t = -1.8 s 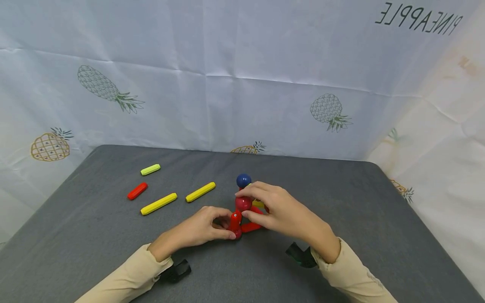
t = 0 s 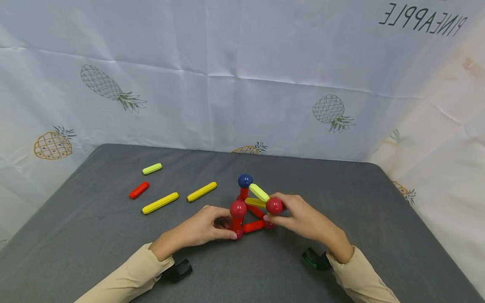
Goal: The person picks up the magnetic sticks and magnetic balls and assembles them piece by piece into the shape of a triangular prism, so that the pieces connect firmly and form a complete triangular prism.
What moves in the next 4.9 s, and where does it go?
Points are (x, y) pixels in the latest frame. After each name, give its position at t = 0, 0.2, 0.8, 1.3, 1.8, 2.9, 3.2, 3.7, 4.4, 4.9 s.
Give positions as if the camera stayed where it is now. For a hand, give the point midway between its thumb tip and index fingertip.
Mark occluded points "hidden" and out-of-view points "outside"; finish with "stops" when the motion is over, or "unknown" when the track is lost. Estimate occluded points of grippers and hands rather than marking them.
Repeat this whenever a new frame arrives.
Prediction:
red magnetic ball: (238, 209) (238, 207) (231, 203) stops
long yellow magnetic stick: (202, 192) (202, 192) (202, 192) (202, 192) (203, 195) (200, 210) (198, 215) (201, 223) (213, 226) (234, 237)
left hand: (237, 235) (236, 234) (227, 224) (206, 200) (202, 204) (206, 210) (207, 211) (204, 219) (212, 223) (229, 239)
right hand: (264, 215) (265, 218) (263, 227) stops

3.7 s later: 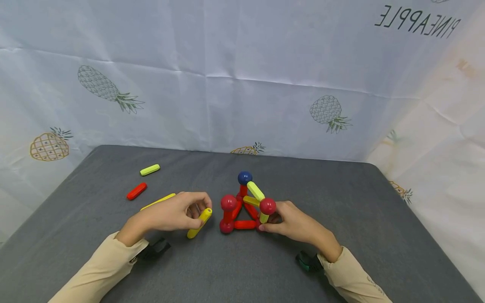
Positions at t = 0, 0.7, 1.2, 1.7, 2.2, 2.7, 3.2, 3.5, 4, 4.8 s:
long yellow magnetic stick: (199, 223) (212, 226) (232, 237) (238, 230) (244, 226) (246, 225) (246, 218) stops
left hand: (202, 220) (210, 223) (228, 239) (230, 237) (236, 237) (238, 220) (236, 211) (234, 209) (222, 209) (187, 191)

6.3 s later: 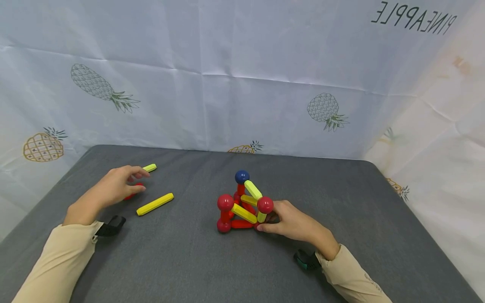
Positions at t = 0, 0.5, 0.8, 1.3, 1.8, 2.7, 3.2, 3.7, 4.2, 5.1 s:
short red magnetic stick: (133, 193) (136, 190) (141, 190) (151, 185) (160, 184) (176, 184) (187, 187) (200, 187) (216, 184) (243, 191)
left hand: (144, 187) (137, 194) (142, 192) (153, 187) (163, 186) (178, 184) (188, 188) (200, 190) (219, 186) (248, 195)

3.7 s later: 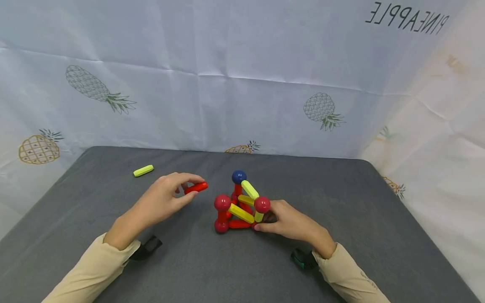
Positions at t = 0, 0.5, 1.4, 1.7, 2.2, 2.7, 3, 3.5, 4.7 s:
red magnetic ball: (222, 203) (222, 203) (222, 203) (222, 203) (222, 203) (222, 203) (231, 199) (240, 205) (243, 205)
magnetic stick-and-ball prism frame: (241, 207) (241, 207) (242, 207) (242, 207) (243, 207) (243, 207) (245, 205) (249, 201) (250, 201)
long yellow magnetic stick: (241, 214) (241, 214) (241, 214) (241, 214) (241, 214) (241, 214) (247, 213) (254, 206) (256, 205)
short red magnetic stick: (196, 188) (213, 184) (239, 191) (241, 194) (244, 204) (244, 203) (249, 202) (257, 195) (258, 194)
left hand: (197, 190) (216, 186) (244, 195) (247, 200) (248, 208) (245, 208) (240, 201) (233, 196) (193, 200)
right hand: (253, 226) (254, 225) (253, 225) (253, 225) (253, 224) (253, 224) (258, 220) (264, 209) (247, 235)

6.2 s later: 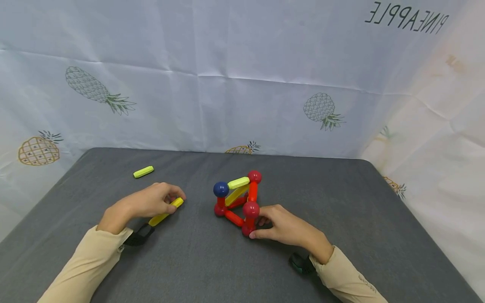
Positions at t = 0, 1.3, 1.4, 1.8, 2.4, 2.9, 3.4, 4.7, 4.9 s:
long yellow magnetic stick: (166, 212) (191, 216) (189, 215) (195, 218) (216, 219) (227, 218) (231, 217) stops
left hand: (179, 208) (191, 212) (191, 214) (196, 219) (209, 221) (220, 222) (221, 209) (221, 199) (221, 204)

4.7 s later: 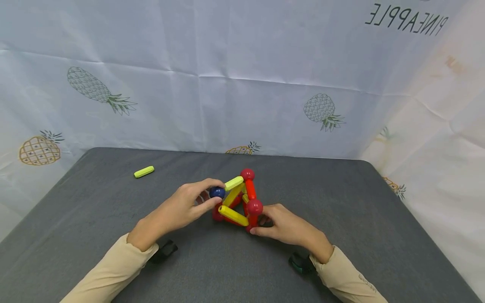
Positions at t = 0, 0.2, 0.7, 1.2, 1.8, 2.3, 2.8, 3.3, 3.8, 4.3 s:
left hand: (222, 199) (222, 204) (222, 205) (224, 206) (215, 198) (198, 185) (182, 179) (167, 177) (156, 176) (152, 177)

